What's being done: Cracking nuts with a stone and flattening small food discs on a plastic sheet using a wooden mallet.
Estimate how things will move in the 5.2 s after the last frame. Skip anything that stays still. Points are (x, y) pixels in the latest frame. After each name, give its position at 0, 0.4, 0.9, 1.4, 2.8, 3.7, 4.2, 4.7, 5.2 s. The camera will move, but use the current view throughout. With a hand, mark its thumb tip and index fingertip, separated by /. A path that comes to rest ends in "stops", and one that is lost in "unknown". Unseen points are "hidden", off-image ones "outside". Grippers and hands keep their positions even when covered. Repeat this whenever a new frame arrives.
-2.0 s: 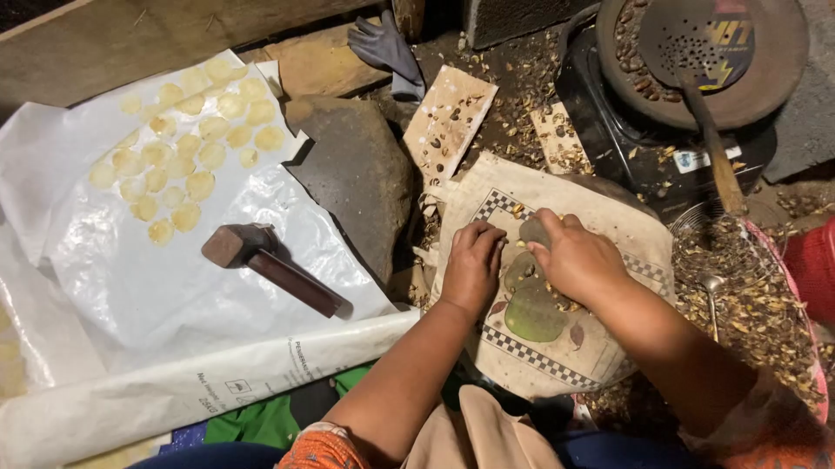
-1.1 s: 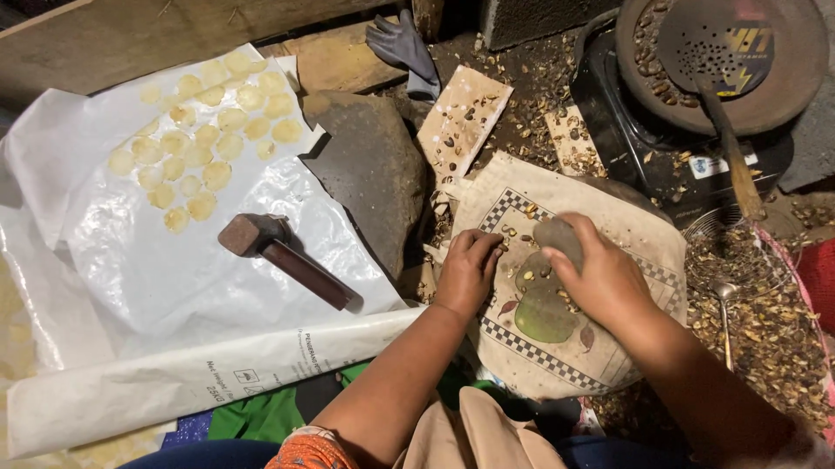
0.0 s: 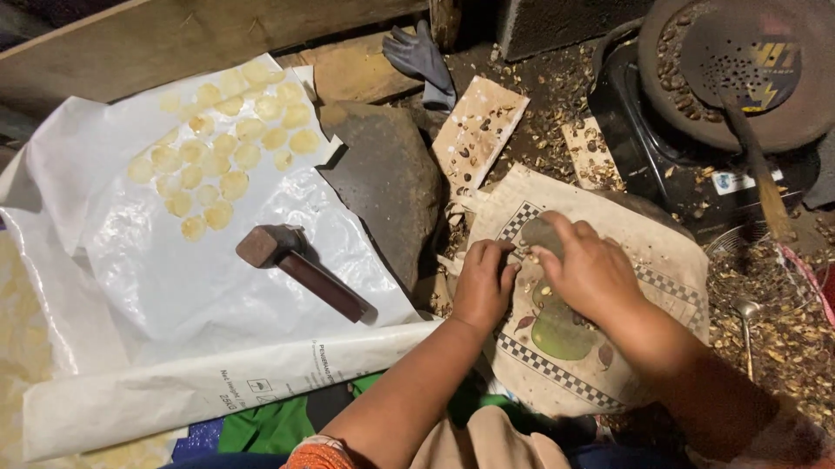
rounded gray stone: (541, 234) (538, 249) (620, 294) (602, 302) (646, 263) stops
left hand: (517, 269)/(511, 250) (518, 267)/(513, 252) (575, 324)/(565, 300) (572, 335)/(554, 312) (580, 275)/(584, 268) (584, 291)/(582, 292) (587, 299)/(583, 306) (537, 283)/(530, 281) (496, 258)/(486, 261)
right hand: (540, 253)/(544, 218) (541, 267)/(538, 233) (623, 307)/(629, 265) (611, 326)/(608, 283) (613, 287)/(614, 270) (603, 301)/(599, 291) (592, 315)/(596, 300) (588, 306)/(582, 298) (583, 318)/(577, 306)

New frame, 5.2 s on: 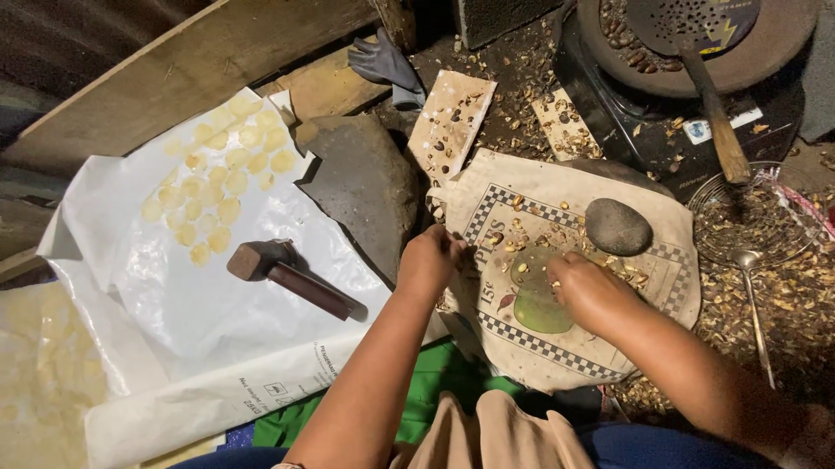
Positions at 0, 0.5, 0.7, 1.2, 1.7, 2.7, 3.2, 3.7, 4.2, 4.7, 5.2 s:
square-headed brown mallet: (286, 276) (286, 276) (286, 276) (286, 276) (286, 276) (286, 276) (286, 276) (286, 276) (302, 280) (228, 196) (240, 211)
handful of pale peeled kernels: hidden hidden hidden hidden (605, 285) (549, 300) (527, 284) (66, 281) hidden hidden hidden
left hand: (460, 243)/(453, 247) (489, 251)/(487, 240) (490, 246)/(477, 241) (534, 262)/(538, 287) (545, 283)/(557, 283) (538, 281)/(566, 278) (539, 259)/(559, 252) (36, 265)/(51, 262) (221, 249)/(228, 243) (225, 230)/(224, 229) (216, 245)/(216, 239)
right hand: (558, 290)/(552, 279) (511, 262)/(514, 253) (510, 263)/(513, 257) (598, 291)/(595, 287) (595, 297)/(590, 280) (619, 283)/(600, 269) (613, 266)/(606, 254) (321, 295)/(327, 289) (298, 297)/(309, 266) (225, 221)/(246, 213) (231, 226)/(260, 211)

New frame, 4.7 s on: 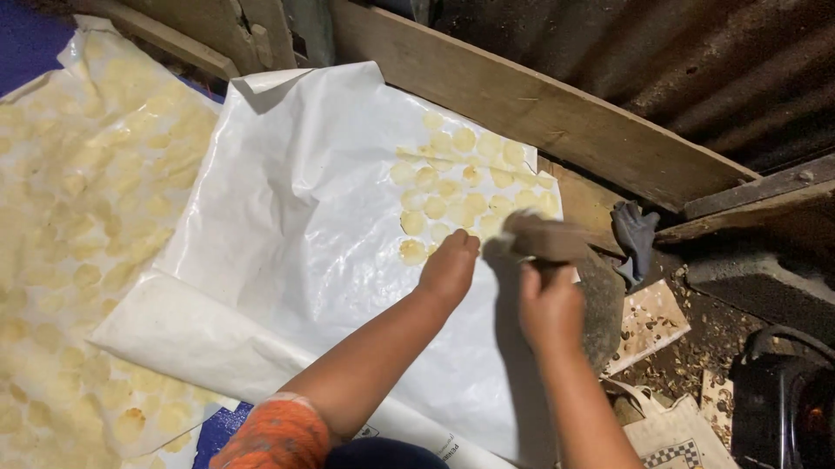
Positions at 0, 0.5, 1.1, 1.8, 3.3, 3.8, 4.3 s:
square-headed brown mallet: (548, 258) (521, 263) (511, 271) (529, 274) (626, 279) (534, 288) (490, 300)
left hand: (477, 255)/(472, 250) (457, 259)/(463, 254) (435, 270)/(442, 265) (437, 250)/(439, 246) (464, 283)/(463, 255) (430, 300)/(437, 287) (404, 253)/(398, 232)
right hand: (520, 271)/(542, 281) (507, 270)/(529, 275) (497, 282)/(522, 286) (511, 282)/(529, 290) (590, 279)/(613, 261) (504, 298)/(524, 321) (478, 313)/(503, 310)

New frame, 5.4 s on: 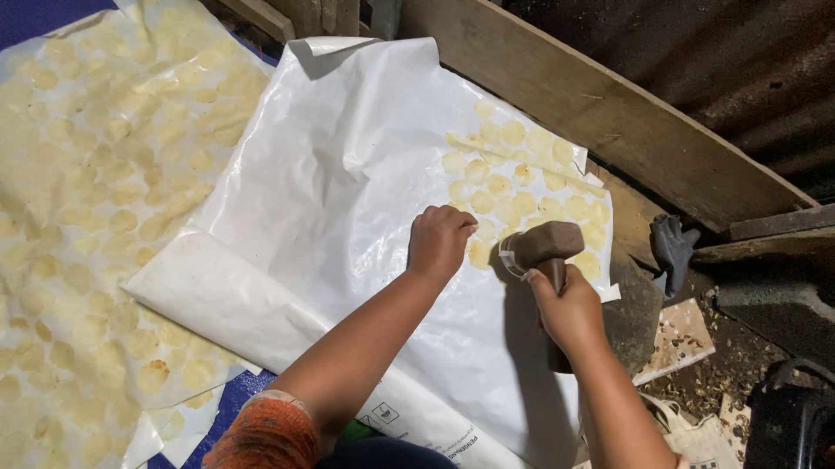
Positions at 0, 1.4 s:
square-headed brown mallet: (551, 270) (502, 324)
left hand: (471, 228)/(473, 223) (440, 234)/(420, 198)
right hand: (528, 275)/(546, 292) (485, 335)/(510, 317)

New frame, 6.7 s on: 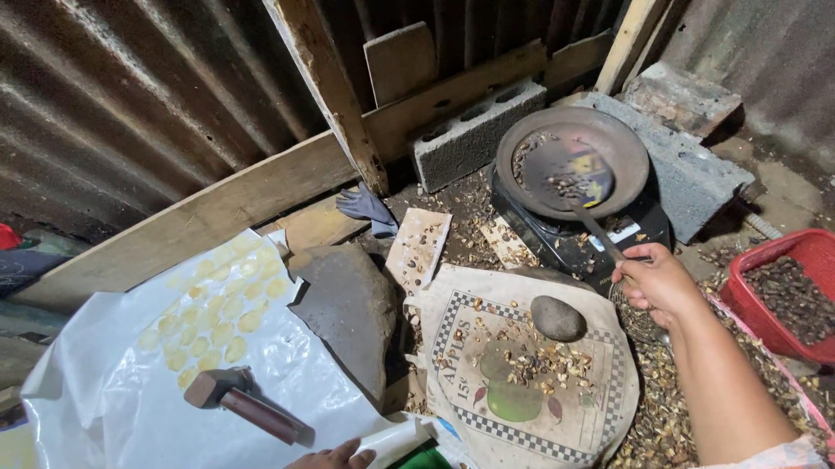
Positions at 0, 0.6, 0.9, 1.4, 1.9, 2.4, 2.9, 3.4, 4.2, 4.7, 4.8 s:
rounded gray stone: (557, 318) (557, 318) (557, 318) (557, 318) (557, 318) (557, 318) (557, 318) (541, 343) (519, 332) (508, 323) (512, 337)
perforated skimmer with wooden handle: (581, 212) (580, 208) (537, 242) (631, 164) (569, 178) (577, 197) stops
handful of dark roasted nuts: (566, 186) (562, 184) (507, 230) (480, 353) (452, 376) (410, 355) hidden hidden hidden hidden hidden
left hand: outside/(379, 457) (462, 243)/(478, 238) (453, 246)/(475, 248) (477, 329)/(492, 328) (445, 356)/(457, 357) (403, 335)/(412, 333) (501, 344)/(502, 336) (510, 351)/(507, 341) (499, 348)/(495, 335) (485, 339)/(480, 332) (492, 339)/(486, 332)
right hand: (624, 269)/(628, 255) (637, 279)/(642, 261) (643, 344)/(639, 309) (655, 232)/(666, 211) (597, 243)/(606, 228) (523, 280)/(527, 276) (586, 364)/(589, 345) (541, 351)/(548, 324) (515, 347)/(519, 319) (507, 338)/(515, 317) (509, 341)/(515, 319)

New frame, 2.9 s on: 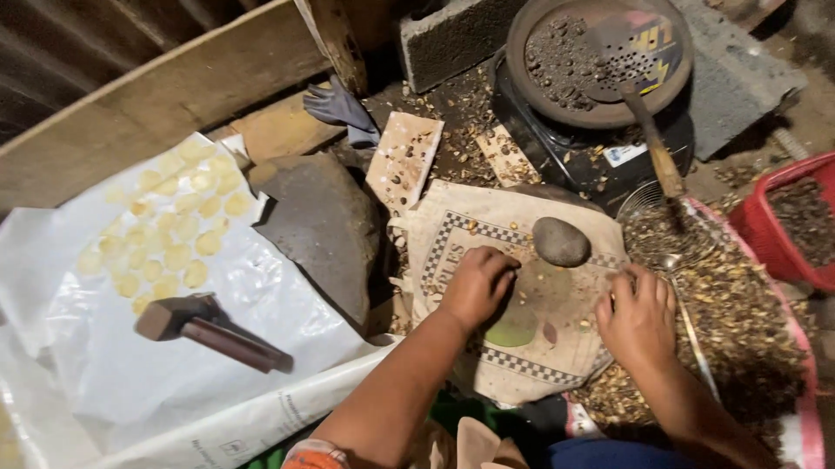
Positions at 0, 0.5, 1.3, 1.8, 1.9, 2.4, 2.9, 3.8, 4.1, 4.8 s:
rounded gray stone: (561, 241) (555, 277) (533, 265) (521, 255) (525, 270) (512, 256) (501, 249) (505, 251) (506, 262) (497, 269)
left hand: (508, 276)/(510, 267) (518, 283)/(515, 273) (505, 280)/(502, 266) (492, 270)/(486, 263) (499, 270)/(492, 262) (479, 268)/(478, 261) (474, 278)/(474, 264) (468, 272)/(472, 258) (478, 269)/(478, 240) (471, 268)/(476, 250)
right hand: (598, 299)/(605, 279) (554, 285)/(563, 255) (525, 281)/(532, 250) (518, 271)/(528, 247) (520, 274)/(527, 249) (506, 268)/(514, 243) (495, 265)/(500, 237) (493, 262)/(504, 238) (502, 271)/(508, 246) (495, 277)/(498, 251)

